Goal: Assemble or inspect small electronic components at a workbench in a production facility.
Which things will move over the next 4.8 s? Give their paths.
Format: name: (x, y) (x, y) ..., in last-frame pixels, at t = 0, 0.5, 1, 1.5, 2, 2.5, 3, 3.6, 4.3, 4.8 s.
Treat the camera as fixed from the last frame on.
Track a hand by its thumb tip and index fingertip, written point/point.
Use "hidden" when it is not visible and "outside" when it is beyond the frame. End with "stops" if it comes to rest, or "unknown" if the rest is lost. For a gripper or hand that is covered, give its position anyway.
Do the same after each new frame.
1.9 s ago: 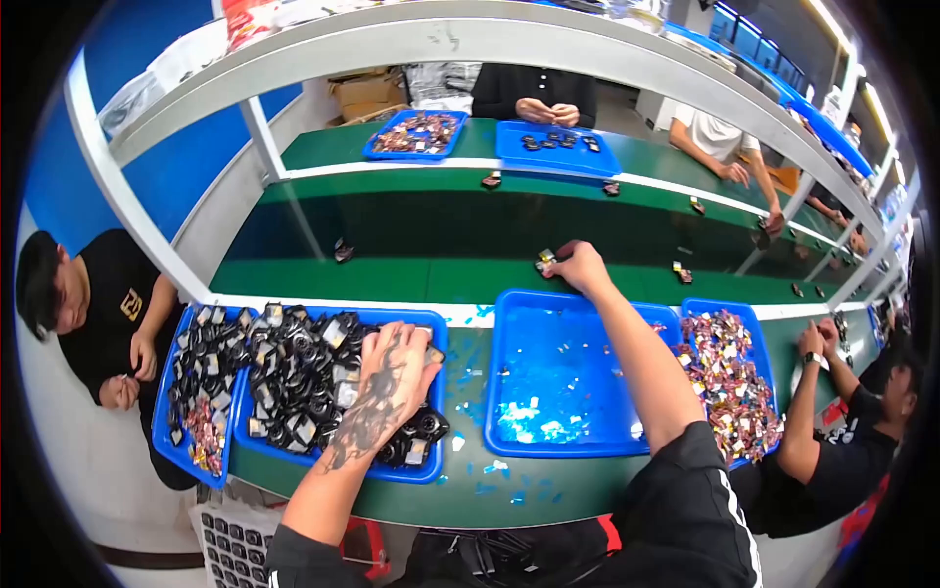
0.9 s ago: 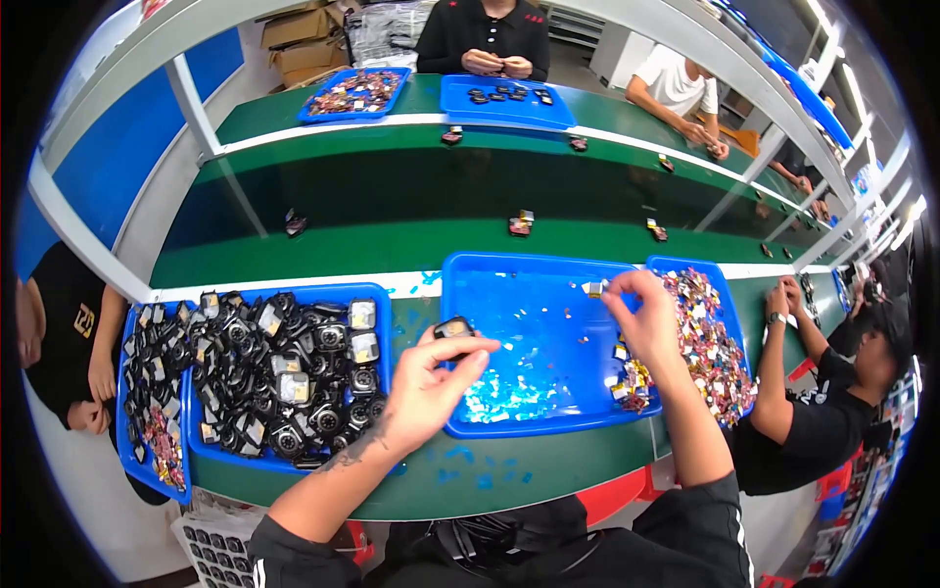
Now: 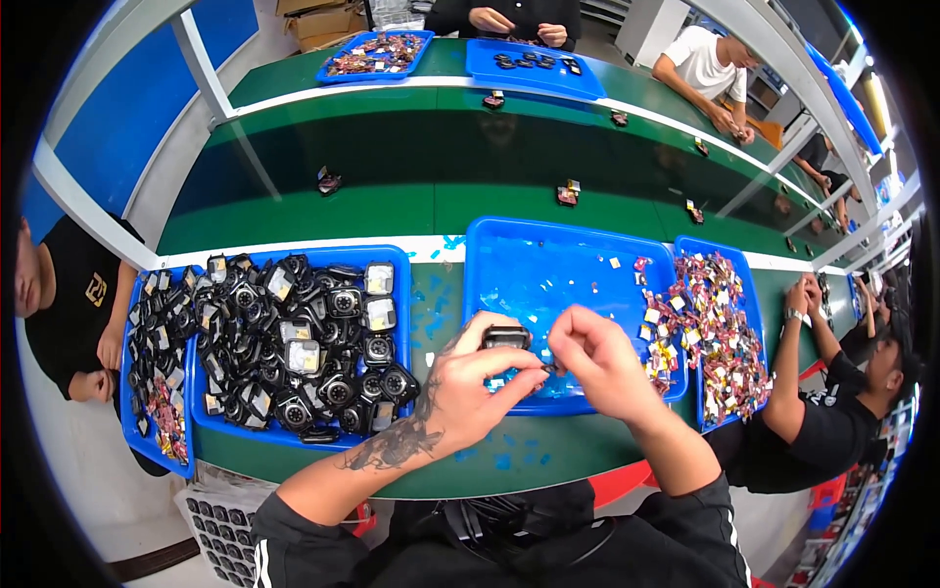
black watch case: (505, 340) (503, 326) (503, 334) (500, 333) (528, 340) (532, 329) (514, 355) (524, 338) (508, 341) (525, 260)
small red circuit board: (546, 369) (535, 345) (509, 360) (515, 363) (522, 366) (557, 361) (536, 368) (536, 361) (517, 364) (530, 282)
left hand: (538, 379)/(537, 364) (529, 363)/(532, 354) (516, 358)/(520, 304) (516, 358)/(527, 311) (522, 370)/(536, 318) (514, 361)/(543, 346) (525, 375)/(536, 358) (526, 369)/(539, 333) (526, 364)/(517, 316) (435, 333)/(440, 300)
right hand: (549, 342)/(555, 355) (540, 356)/(540, 340) (531, 348)/(530, 332) (532, 347)/(531, 340) (536, 348)/(560, 336) (560, 358)/(562, 345) (565, 362)/(564, 354) (541, 361)/(565, 339) (539, 360)/(557, 320) (555, 264)/(557, 224)

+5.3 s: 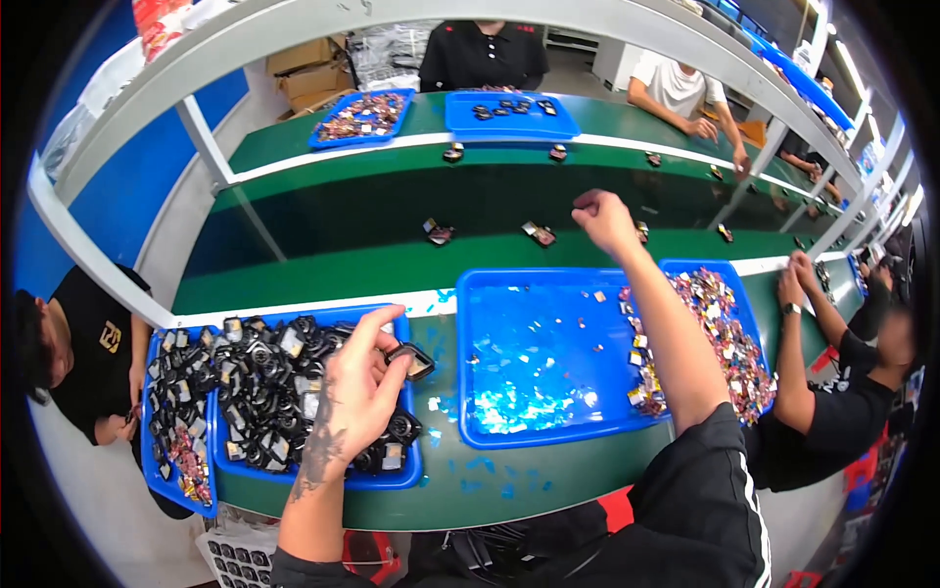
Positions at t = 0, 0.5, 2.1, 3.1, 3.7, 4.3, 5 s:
black watch case: (411, 360) (482, 359) (490, 375) (511, 388) (515, 372) (521, 373) (525, 371)
small red circuit board: hidden (622, 294) (533, 395) (544, 412) (514, 391) hidden hidden
left hand: (405, 361)/(404, 327) (486, 357)/(482, 348) (526, 403)/(524, 390) (531, 410)/(539, 402) (513, 397)/(522, 351) stops
right hand: (576, 216)/(579, 208) (623, 312)/(633, 303) (548, 375)/(555, 368) (541, 397)/(532, 386) (526, 396)/(520, 382) (525, 386)/(528, 382) (527, 389)/(531, 386)

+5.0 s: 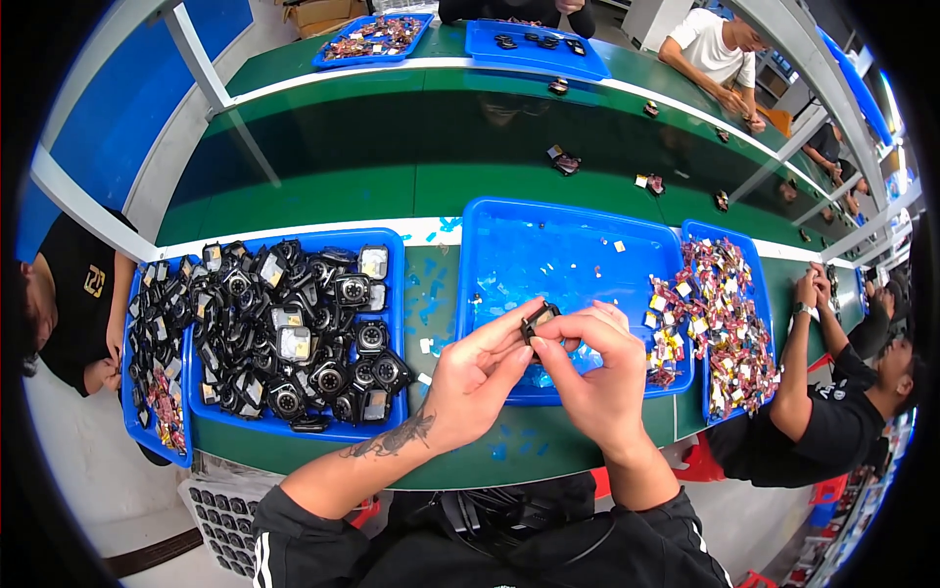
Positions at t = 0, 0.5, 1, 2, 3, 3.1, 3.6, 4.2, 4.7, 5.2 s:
black watch case: (540, 320) (540, 326) (526, 309) (527, 360) (534, 338) (525, 338) (549, 158) (610, 176) stops
black watch case: (373, 263) (373, 263) (373, 263) (373, 263) (373, 263) (373, 263) (373, 263) (394, 288) (411, 309) (464, 308)
small red circuit board: hidden hidden (540, 345) (541, 379) (538, 363) (527, 363) (527, 173) (604, 182) stops
left hand: (528, 355)/(537, 300) (527, 359)/(535, 312) (509, 342)/(521, 302) (524, 383)/(534, 372) (530, 359)/(539, 315) (525, 352)/(521, 290) unknown
right hand: (540, 342)/(545, 339) (541, 347)/(552, 345) (556, 353)/(557, 328) (560, 374)/(564, 355) (537, 354)/(558, 304) (532, 351)/(547, 303) (541, 176)/(551, 157) (379, 261)/(386, 257) (512, 300)/(508, 291) (679, 284)/(681, 281)

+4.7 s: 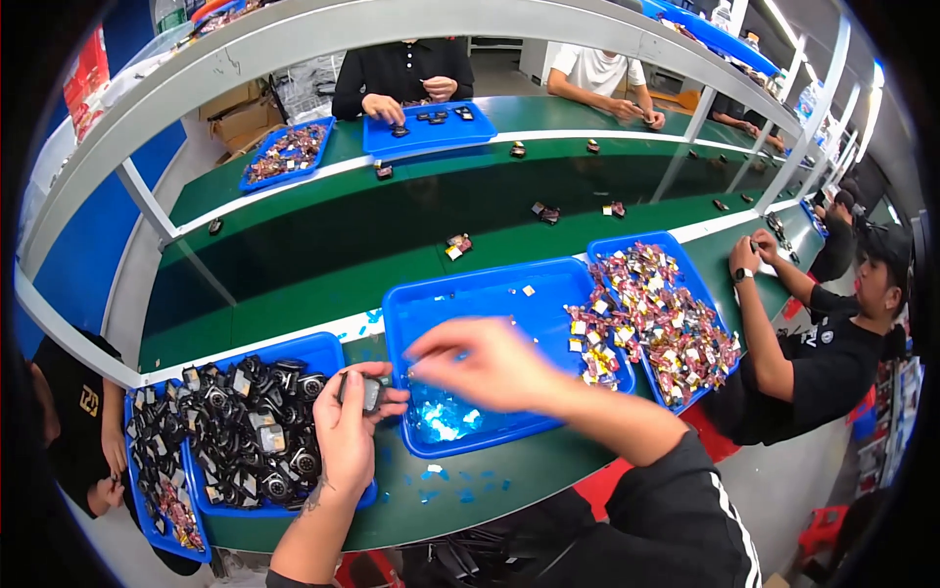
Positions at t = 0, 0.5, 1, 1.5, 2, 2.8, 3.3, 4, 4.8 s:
black watch case: (361, 392) (404, 382) (416, 378) (438, 391) (432, 402) (437, 387) (448, 389) (445, 392) (437, 392)
small red circuit board: hidden (583, 298) (466, 389) (482, 405) (472, 412) (455, 423) (462, 416) (451, 421) (459, 424)
left hand: (356, 371)/(380, 365) (425, 383)/(424, 350) (454, 385)/(462, 390) (473, 423)/(465, 409) (468, 420)/(459, 409) (441, 410)/(435, 370) (445, 417)/(445, 373) (439, 419)/(442, 379) (441, 426)/(448, 395)
right hand: (428, 366)/(426, 359) (589, 305)/(592, 301) (495, 395)/(483, 379) (484, 407)/(479, 388) (482, 370)/(481, 363) (447, 402)/(439, 389) (458, 400)/(455, 395) (453, 406)/(459, 405) (470, 418)/(466, 407)

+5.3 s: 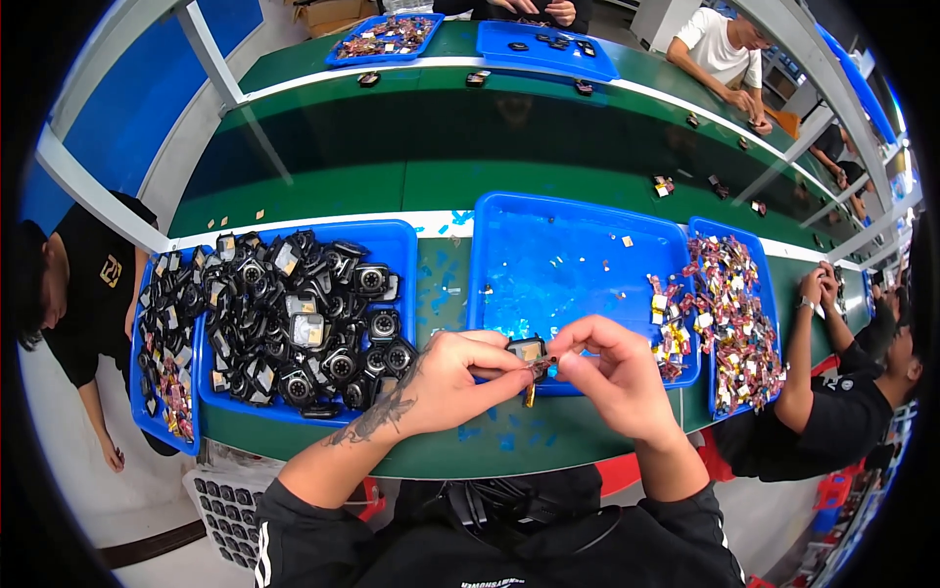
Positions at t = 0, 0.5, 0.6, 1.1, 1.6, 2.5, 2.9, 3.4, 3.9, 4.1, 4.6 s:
black watch case: (526, 351) (535, 335) (537, 336) (539, 257) (539, 166) (607, 170) stops
black watch case: (372, 279) (372, 279) (372, 279) (380, 274) (388, 269) (454, 321) (463, 316) (492, 344) (490, 325) (486, 336) (503, 328)
small red circuit board: (539, 373) (540, 360) (540, 359) (535, 273) (563, 238) (612, 176) stops
small red circuit board: hidden hidden hidden hidden hidden hidden (661, 307) (603, 348) (570, 343) (584, 351) (553, 361)
left hand: (523, 382)/(529, 373) (524, 370)/(539, 337) (525, 367)/(539, 331) (457, 306)/(461, 245) (390, 286)/(385, 273) (457, 308)/(458, 282) (469, 312)/(466, 292) (492, 332)/(507, 314) (498, 334)/(492, 295) (496, 332)/(487, 297) (540, 373)/(542, 350)
right hand: (552, 368)/(555, 357) (543, 362)/(565, 329) (542, 358)/(564, 325) (537, 253)/(546, 218) (484, 168)/(494, 164) (647, 292)/(649, 289) (679, 303)/(676, 298) (618, 325)/(616, 325) (599, 335)/(590, 325) (598, 331)/(591, 326) (558, 356)/(551, 354)

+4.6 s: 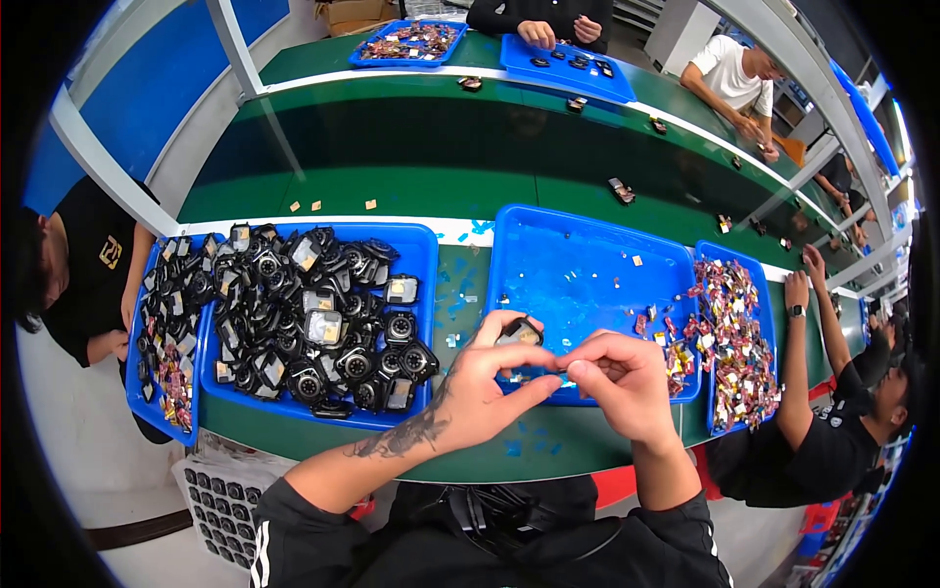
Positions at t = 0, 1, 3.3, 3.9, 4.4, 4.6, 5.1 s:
black watch case: (519, 337) (502, 334) (535, 333) (536, 351) (538, 366) (539, 351) (538, 352)
small red circuit board: (564, 370) (537, 353) (542, 370) (557, 376) (550, 390) (548, 376) (539, 389)
left hand: (551, 381)/(553, 360) (534, 365)/(532, 354) (519, 359)/(523, 311) (524, 379)/(556, 359) (535, 398)/(549, 377) (530, 381)/(548, 346) (527, 377)/(549, 354)
right hand: (569, 366)/(562, 363) (568, 336)/(562, 312) (548, 375)/(576, 365) (569, 374)/(567, 367) (554, 386)/(576, 365) (552, 368)/(577, 352) (540, 368)/(561, 329)

